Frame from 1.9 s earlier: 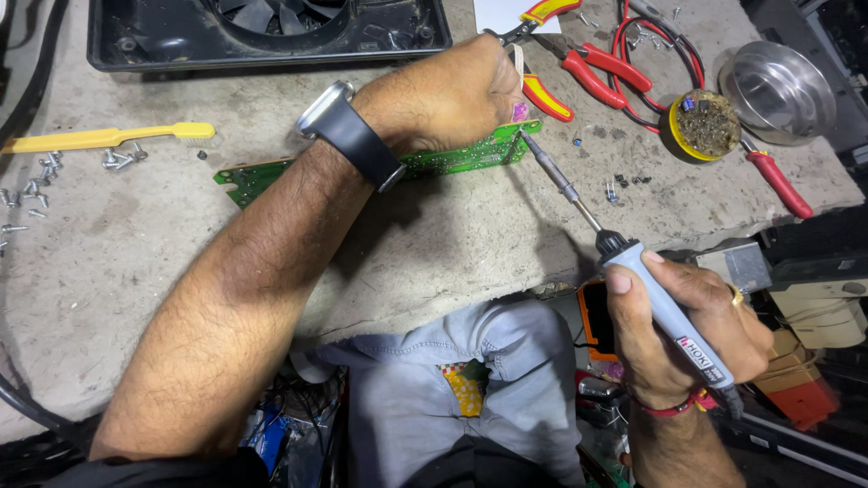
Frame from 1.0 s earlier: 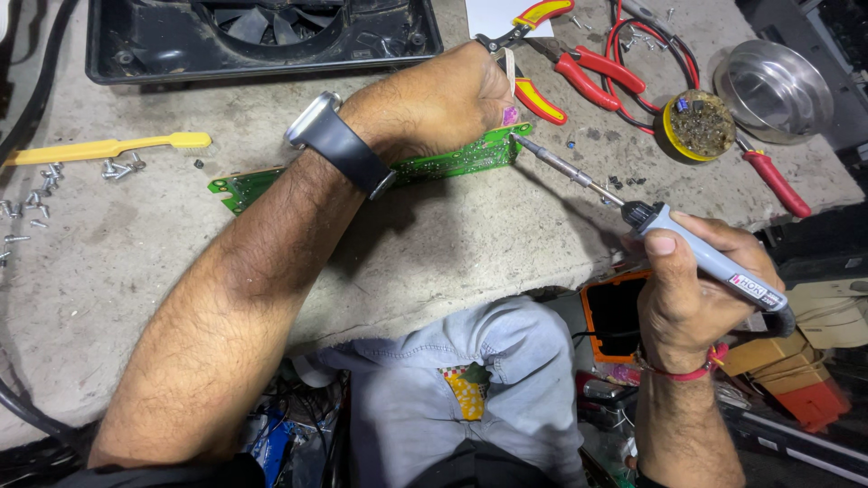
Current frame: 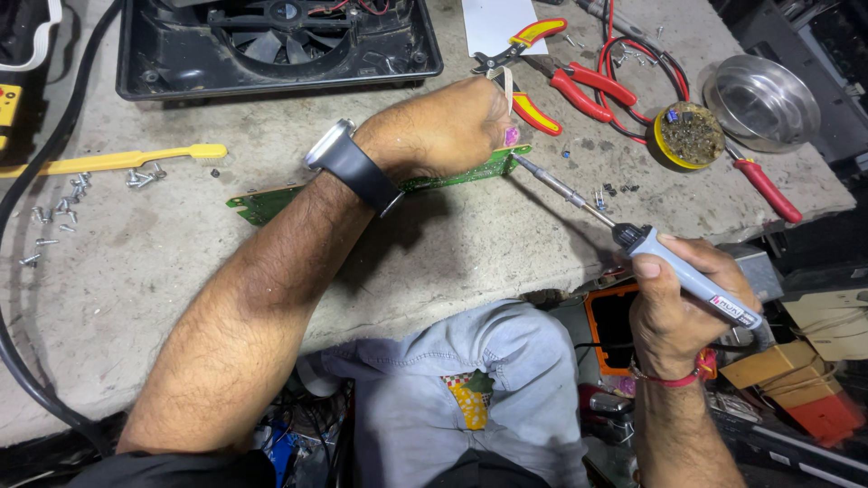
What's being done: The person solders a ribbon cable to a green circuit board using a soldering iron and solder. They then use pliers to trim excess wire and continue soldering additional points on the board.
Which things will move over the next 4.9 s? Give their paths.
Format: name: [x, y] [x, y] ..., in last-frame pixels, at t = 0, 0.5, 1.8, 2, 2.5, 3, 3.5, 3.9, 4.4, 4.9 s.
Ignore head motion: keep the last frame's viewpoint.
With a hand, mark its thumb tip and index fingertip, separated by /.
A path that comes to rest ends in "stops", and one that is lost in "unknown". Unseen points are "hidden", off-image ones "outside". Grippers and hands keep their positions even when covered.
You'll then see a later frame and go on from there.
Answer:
green and yellow circuit board with ribbon cable: [407, 183] [423, 160] [406, 139] [394, 138] [404, 152] [427, 160] [418, 184] stops
grey soldering iron: [644, 244] [677, 219] [862, 278] [841, 274] outside [804, 254] hidden hidden hidden hidden
tiny blue electronic component: [566, 153] [566, 153] [566, 153] [566, 153] [566, 153] [566, 153] [566, 153] [566, 153] [564, 129] [561, 101]
left hand: [511, 133]/[492, 147] [539, 100]/[507, 114] [482, 5]/[463, 1] [476, 13]/[453, 6] [460, 63]/[442, 83] [488, 84]/[475, 97] [280, 406]/[288, 383] [252, 451]/[248, 443] [552, 287]/[551, 257] [604, 85]/[621, 52]
right hand: [648, 257]/[663, 248] [680, 237]/[695, 226] outside/[856, 372] [864, 377]/[839, 376] outside [825, 256]/[818, 261] [760, 196]/[775, 194] [640, 80]/[640, 66] [601, 105]/[614, 94] [614, 57]/[630, 14]

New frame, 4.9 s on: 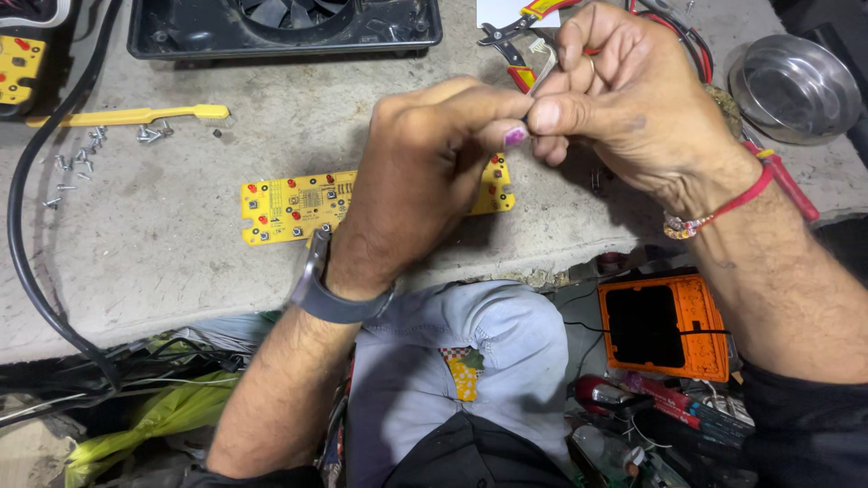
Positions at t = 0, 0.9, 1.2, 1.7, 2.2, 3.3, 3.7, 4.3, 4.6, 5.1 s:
yellow and red wire stripper pliers: [518, 38] [561, 46] outside [505, 182] [510, 181] [540, 165] [557, 158] [597, 83] [616, 47] [616, 47]
tiny blue electronic component: [528, 119] [448, 44] [456, 44] [475, 80] [485, 88] [538, 78] [525, 70] [508, 64] [498, 61] [509, 99]
left hand: [516, 130]/[527, 104] [429, 55]/[434, 38] [432, 53]/[443, 32] [460, 94]/[467, 71] [466, 100]/[474, 78] [525, 74]/[535, 61] [515, 64]/[529, 50] [487, 49]/[500, 46] [487, 63]/[501, 71] [499, 110]/[514, 115]
right hand: [536, 101]/[557, 61] [551, 112]/outside [670, 36]/outside [481, 241]/[484, 154] [508, 240]/[475, 169] [529, 203]/[507, 132] [546, 181]/[535, 137] [559, 7]/outside [500, 69]/[516, 55] [531, 114]/[538, 101]

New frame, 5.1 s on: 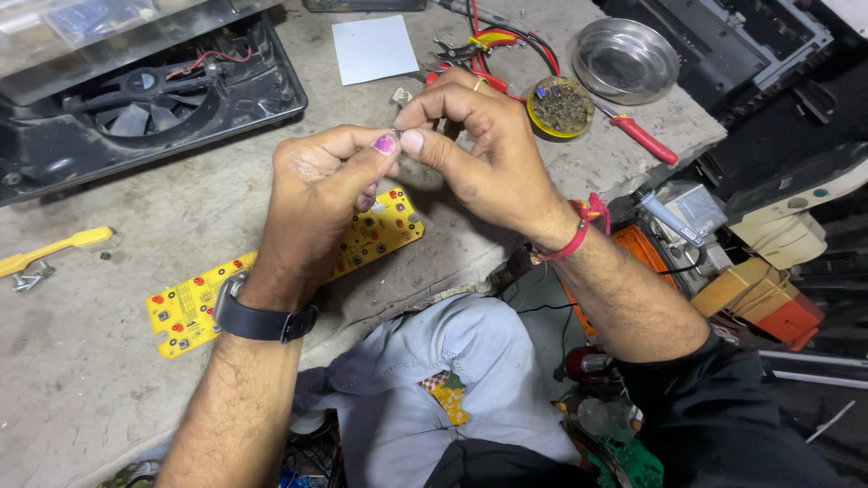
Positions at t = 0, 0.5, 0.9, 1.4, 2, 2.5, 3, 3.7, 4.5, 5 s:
green and yellow circuit board with ribbon cable: [244, 278] [244, 278] [309, 263] [313, 246] [312, 246] [315, 247] [316, 247] [311, 238] [356, 199] [279, 218]
tiny blue electronic component: [399, 133] [406, 171] [411, 198] [417, 229] [404, 228] [395, 230] hidden hidden hidden hidden
left hand: [386, 148]/[404, 147] [375, 152]/[381, 135] [347, 235]/[312, 166] [349, 280]/[322, 215] [341, 283]/[318, 225] [339, 282]/[319, 228] [343, 283]/[319, 228] [335, 271]/[301, 219] [368, 185]/[377, 163] [355, 166]/[363, 146]
right hand: [417, 142]/[419, 130] [567, 95]/[573, 88] [574, 99]/[580, 91] [429, 222]/[430, 211] [412, 234]/[417, 220] [406, 235]/[408, 225] [401, 236]/[400, 224] [418, 220]/[414, 206] [434, 170]/[437, 158] [702, 218]/[664, 232]

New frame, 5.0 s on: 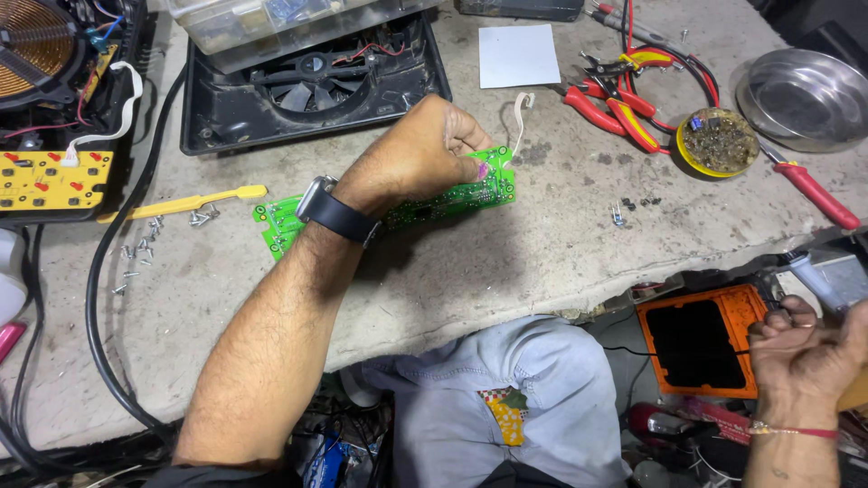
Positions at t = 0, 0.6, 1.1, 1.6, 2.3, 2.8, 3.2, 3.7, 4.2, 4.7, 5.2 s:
grey soldering iron: [806, 268] [842, 301] [616, 234] [603, 225] stops
right hand: outside/[814, 309] [864, 343]/[866, 333] [637, 243]/[657, 237] [629, 235]/[649, 233] [633, 226]/[642, 226] [633, 227]/[645, 226] [635, 230]/[647, 231] stops

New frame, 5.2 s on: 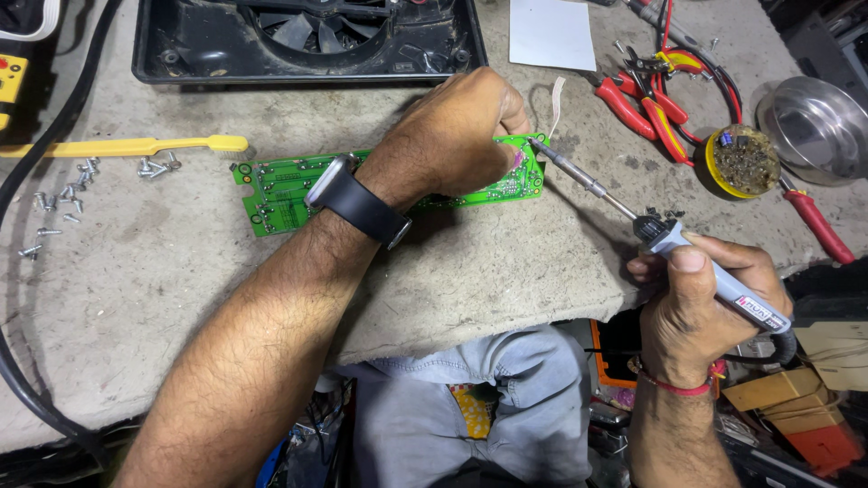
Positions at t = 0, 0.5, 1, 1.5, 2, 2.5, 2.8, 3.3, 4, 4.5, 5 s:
grey soldering iron: [665, 239] [663, 236] [661, 241] [638, 261] [652, 256] [712, 244] [701, 240] [720, 228] [693, 181] [692, 174] [694, 172]
right hand: [693, 252]/[688, 249] [695, 251]/[687, 246] [697, 250]/[681, 250] [664, 275]/[658, 258] [682, 271]/[672, 261] [755, 257]/[724, 260] [742, 255]/[721, 252] [768, 232]/[733, 232] [725, 174]/[717, 192] [727, 157]/[716, 182] [733, 154]/[713, 175]

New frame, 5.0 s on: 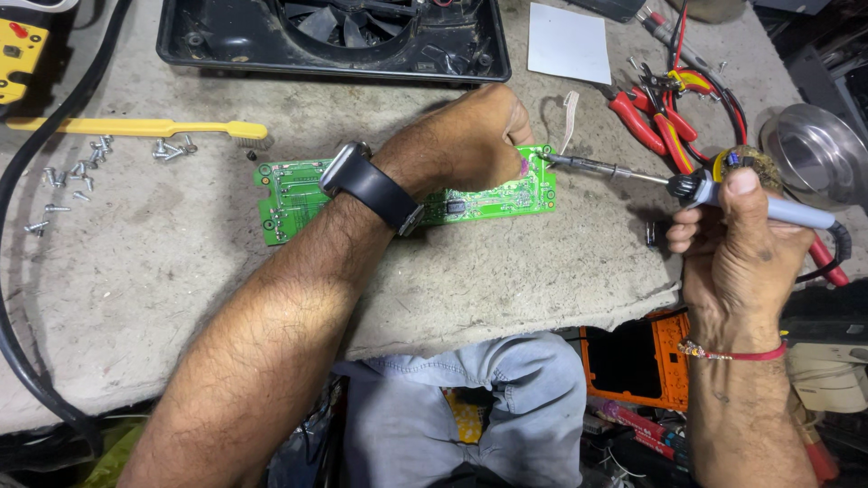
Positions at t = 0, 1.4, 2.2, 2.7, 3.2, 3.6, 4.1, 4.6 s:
green and yellow circuit board with ribbon cable: [429, 205] [431, 208] [424, 209] [426, 209] [426, 211] [426, 213] [419, 211] [438, 220]
grey soldering iron: [701, 188] [648, 251] [703, 225] [680, 215] [669, 227] [645, 247] [755, 223] [712, 247]
left hand: [511, 169]/[522, 161] [500, 166]/[514, 164] [514, 173]/[521, 167] [515, 175]/[517, 168] [516, 174]/[518, 166] [509, 177]/[513, 168] [512, 180]/[517, 171] [532, 186]/[535, 176]
right hand: [741, 174]/[719, 193] [657, 259]/[668, 269] [743, 229]/[722, 245] [716, 210]/[698, 234] [700, 226]/[685, 244] [651, 256]/[673, 267] [786, 233]/[757, 243] [748, 258]/[721, 269]

